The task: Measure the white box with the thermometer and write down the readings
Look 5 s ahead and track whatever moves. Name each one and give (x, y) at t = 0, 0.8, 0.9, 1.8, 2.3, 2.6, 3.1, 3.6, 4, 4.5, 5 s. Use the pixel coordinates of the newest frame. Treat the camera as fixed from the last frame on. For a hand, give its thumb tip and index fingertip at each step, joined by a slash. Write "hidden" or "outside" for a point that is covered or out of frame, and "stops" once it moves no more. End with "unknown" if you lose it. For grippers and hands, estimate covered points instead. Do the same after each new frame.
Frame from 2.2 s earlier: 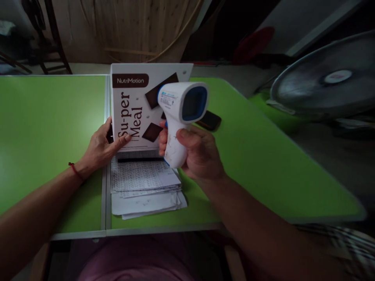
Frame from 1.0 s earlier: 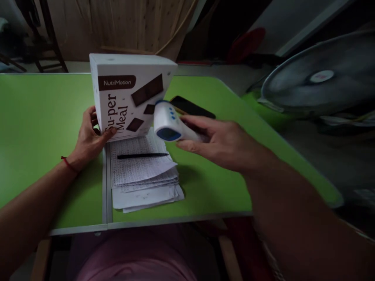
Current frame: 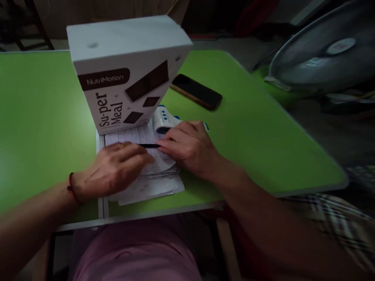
black pen: (150, 146) (223, 157) (219, 158) (219, 161) (220, 161) (220, 162) (222, 160) (223, 161) (223, 161) (229, 160) (226, 161)
left hand: (141, 162)/(154, 163) (146, 177)/(162, 176) stops
right hand: (155, 146)/(156, 150) (177, 153)/(180, 154) (176, 154)/(180, 156) (177, 156)/(179, 162) (178, 156)/(179, 162) (178, 155)/(180, 162) (179, 155)/(180, 162) (180, 154)/(182, 161) stops

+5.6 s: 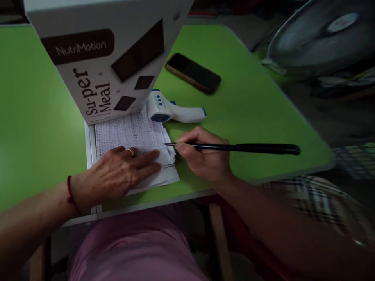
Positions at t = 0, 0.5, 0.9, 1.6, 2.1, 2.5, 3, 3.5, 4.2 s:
white NutriMotion Super Meal box: (113, 62) (113, 62) (113, 62) (113, 62) (117, 60) (119, 59) (128, 75) stops
white and blue infrared thermometer: (173, 112) (173, 112) (173, 112) (173, 112) (173, 112) (204, 71) (156, 140) (145, 143) (144, 144)
black pen: (224, 147) (222, 148) (225, 147) (151, 133) (121, 137) stops
left hand: (142, 168)/(157, 166) (142, 168)/(158, 166) (141, 168)/(157, 166) (128, 165)/(130, 169) unknown
right hand: (177, 142)/(179, 149) (176, 142)/(179, 149) (178, 141)/(180, 147) (171, 131)/(171, 137) (170, 123)/(167, 105) (184, 106)/(192, 89) (148, 146)/(138, 139) (138, 145)/(134, 138) (139, 144)/(133, 140)

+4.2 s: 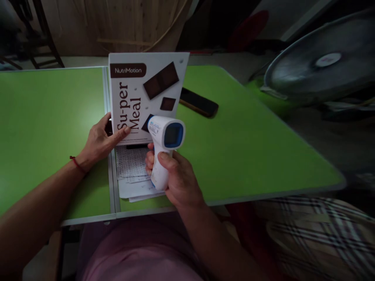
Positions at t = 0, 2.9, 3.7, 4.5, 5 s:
white NutriMotion Super Meal box: (145, 100) hidden (148, 93) (151, 95) (150, 95)
white and blue infrared thermometer: (162, 150) hidden (184, 132) stops
black pen: (140, 146) (140, 146) (140, 146) (212, 151) (219, 134)

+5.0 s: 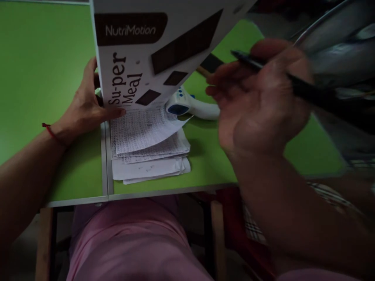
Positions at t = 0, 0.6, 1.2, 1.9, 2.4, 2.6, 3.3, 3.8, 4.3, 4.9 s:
white NutriMotion Super Meal box: (156, 49) (156, 52) (155, 51) (156, 45) (160, 51) stops
black pen: (296, 84) (244, 143) (240, 149) (238, 151) (239, 145) (235, 146) (230, 149) (232, 149) (235, 147) (235, 148)
left hand: (124, 117)/(121, 57) (126, 114)/(123, 74) (128, 104)/(127, 71) (130, 94)/(130, 65) (132, 100)/(127, 71) (131, 102)/(125, 64) stops
right hand: (257, 68)/(242, 63) (188, 140)/(188, 138) (182, 141)/(186, 143) (181, 141)/(184, 143) (183, 138)/(184, 143) (180, 140)/(181, 145) (177, 142)/(178, 146) (179, 141)/(181, 147) stops

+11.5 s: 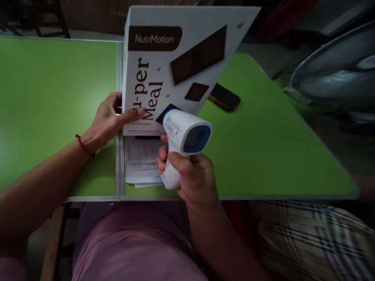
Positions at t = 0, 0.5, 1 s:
white NutriMotion Super Meal box: (173, 74) (161, 63) (158, 70)
white and blue infrared thermometer: (180, 144) (206, 119) (198, 123)
left hand: (144, 113)/(135, 98) (142, 107)/(130, 92) (139, 109)/(128, 94)
right hand: (164, 152)/(161, 145) (199, 132)/(203, 112) (194, 132)/(191, 116)

